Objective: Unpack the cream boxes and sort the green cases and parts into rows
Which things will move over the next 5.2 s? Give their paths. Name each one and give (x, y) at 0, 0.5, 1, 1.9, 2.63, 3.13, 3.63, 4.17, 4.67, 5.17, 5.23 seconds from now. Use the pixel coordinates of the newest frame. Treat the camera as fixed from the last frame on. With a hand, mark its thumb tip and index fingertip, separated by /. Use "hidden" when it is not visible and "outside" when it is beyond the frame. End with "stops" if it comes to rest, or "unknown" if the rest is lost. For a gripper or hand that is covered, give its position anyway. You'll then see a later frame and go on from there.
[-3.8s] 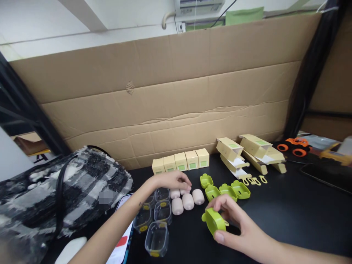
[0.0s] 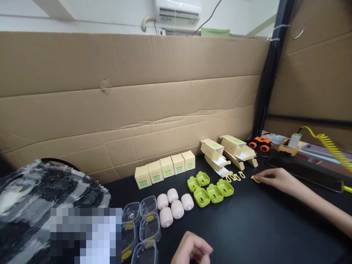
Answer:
yellow loop strap: (255, 178) hidden hidden (248, 177) stops
cream box with green label: (188, 161) (188, 161) (192, 178) (184, 218) (188, 215) (162, 202) (186, 208) (199, 204) (251, 125) (254, 153) (254, 153)
green case lid: hidden hidden hidden hidden (202, 202) (207, 235) (206, 250) (206, 245) (206, 241) (203, 239) (203, 240)
clear case base: hidden hidden hidden hidden (189, 206) (205, 249) (207, 260) (208, 259) (208, 258) (205, 257) (205, 258)
yellow loop strap: hidden hidden hidden (190, 219) (207, 194) (208, 223) (206, 227) (204, 231) stops
right hand: (250, 175)/(252, 179) (199, 163)/(196, 159) (200, 186)/(192, 172) (209, 244)/(192, 228) (210, 194)/(207, 197) (209, 226)/(211, 234) (226, 236)/(202, 231) (224, 238)/(202, 232) (253, 126)/(247, 126) unknown

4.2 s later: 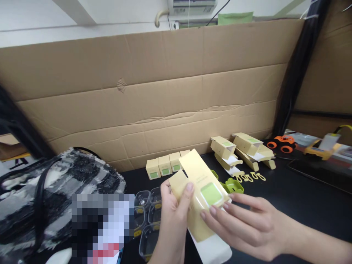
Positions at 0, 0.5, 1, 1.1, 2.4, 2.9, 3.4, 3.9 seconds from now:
cream box with green label: (202, 198) (263, 121) (263, 152) stops
green case lid: (208, 236) (208, 232) (206, 232) (207, 232) (204, 242) (208, 247) (211, 257) (234, 181)
clear case base: (208, 248) (209, 248) (207, 247) (207, 248) (198, 257) (200, 243) (203, 231) (203, 231)
yellow loop strap: (208, 224) (206, 227) (207, 226) (207, 226) (205, 222) (202, 226) (218, 203) (236, 177)
left hand: (194, 179)/(180, 177) (212, 259)/(206, 220) (200, 253)/(202, 216) (202, 256)/(200, 214) outside/(204, 225) outside/(203, 208) unknown
right hand: (225, 233)/(205, 224) (271, 123)/(265, 123) unknown

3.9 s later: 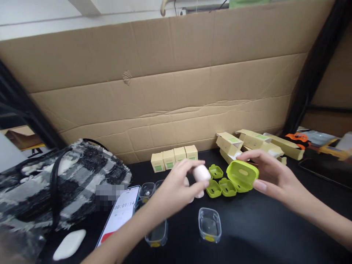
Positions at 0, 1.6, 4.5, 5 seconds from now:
green case lid: (242, 175) (213, 220) (227, 168) (227, 168)
clear case base: (210, 224) hidden (134, 247) hidden
pale pink roller: (201, 175) (193, 179) stops
yellow loop strap: (243, 172) (222, 215) (278, 175) (278, 175)
left hand: (205, 184)/(206, 165) (219, 221)/(217, 214) outside/(139, 255) (164, 248)/(167, 208)
right hand: (246, 179)/(239, 161) (220, 224)/(230, 221) unknown

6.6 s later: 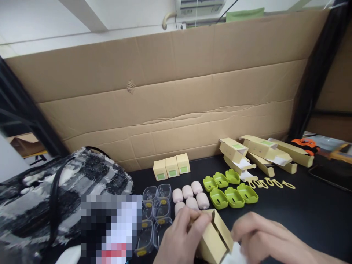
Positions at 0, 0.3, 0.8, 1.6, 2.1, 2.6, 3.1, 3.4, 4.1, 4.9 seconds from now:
cream box with green label: (213, 236) (212, 228) (212, 233) (210, 204) (219, 205) (262, 150) (297, 143) (294, 147) stops
green case lid: hidden (219, 236) (244, 187) (239, 233) (239, 233) (239, 233) (239, 233) (240, 234) (230, 231) (234, 256)
clear case base: hidden hidden (239, 197) hidden hidden (237, 247) (237, 247) (236, 248) (221, 242) hidden
yellow loop strap: hidden hidden hidden hidden hidden (238, 226) (238, 226) (239, 227) (234, 216) (231, 231)
left hand: (207, 250)/(213, 215) (201, 243)/(213, 221) (209, 247)/(194, 211) (213, 197)/(196, 194) (217, 187)/(199, 184) (220, 195)/(210, 183) outside/(226, 212) (246, 262)/(234, 225) (231, 254)/(224, 210) (203, 219)/(241, 261)
right hand: outside/(246, 260) (231, 243)/(219, 235) (246, 176)/(241, 185) (247, 244)/(225, 242) (251, 258)/(222, 244) (289, 169)/(281, 165) (305, 141)/(302, 144) (296, 154)/(282, 153) (234, 207)/(231, 219) (228, 209)/(224, 225)

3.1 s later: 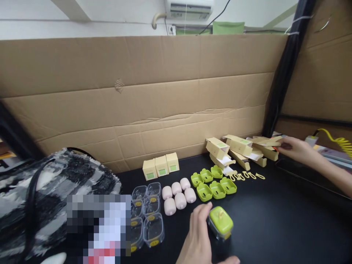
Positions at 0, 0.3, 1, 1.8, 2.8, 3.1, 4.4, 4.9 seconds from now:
green case lid: (221, 219) (221, 220) (212, 217) (215, 236) (214, 253) (234, 184) (203, 177) (232, 183)
clear case base: (219, 231) (218, 233) (205, 228) hidden (165, 181) stops
off-white roller: hidden hidden hidden (208, 251) outside (188, 226) (178, 204) (170, 228)
yellow loop strap: (220, 214) (221, 214) (216, 204) (212, 215) (216, 237) (233, 182) hidden hidden
left hand: (235, 263)/(211, 204) (226, 243)/(217, 214) (214, 237)/(208, 202) (190, 210)/(222, 242) (223, 257)/(206, 206) (205, 243)/(196, 222) (183, 213)/(184, 198) (164, 233)/(180, 226)
right hand: (273, 140)/(271, 143) (264, 151)/(255, 151) (216, 197)/(214, 208) (211, 198)/(207, 213) outside/(216, 260) (237, 187)/(227, 175) (192, 176)/(190, 179) (218, 184)/(215, 190)

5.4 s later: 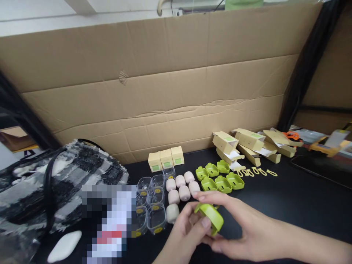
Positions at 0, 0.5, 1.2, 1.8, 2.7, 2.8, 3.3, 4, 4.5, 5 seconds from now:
green case lid: (211, 217) (202, 215) (204, 221) (231, 197) (219, 205) stops
yellow loop strap: hidden (209, 207) (211, 213) (213, 229) (249, 178) (263, 172) (261, 175) (257, 180) stops
cream box with green label: (177, 155) (177, 155) (177, 155) (177, 155) (177, 155) (177, 155) (177, 155) (199, 187) (190, 193) (190, 191)
green and clear case with loop: hidden hidden hidden hidden hidden hidden hidden hidden (188, 192) (200, 187)
left hand: (211, 219)/(212, 206) (204, 212)/(197, 209) (211, 222)/(205, 213) (218, 226)/(206, 232) unknown
right hand: (217, 243)/(201, 201) (207, 208)/(210, 207) (212, 215)/(218, 222) (239, 209)/(231, 193) (256, 183)/(257, 183) (263, 174)/(263, 176) (211, 159)/(210, 159) (204, 192)/(197, 173) (219, 235)/(211, 235) (210, 185)/(209, 188)

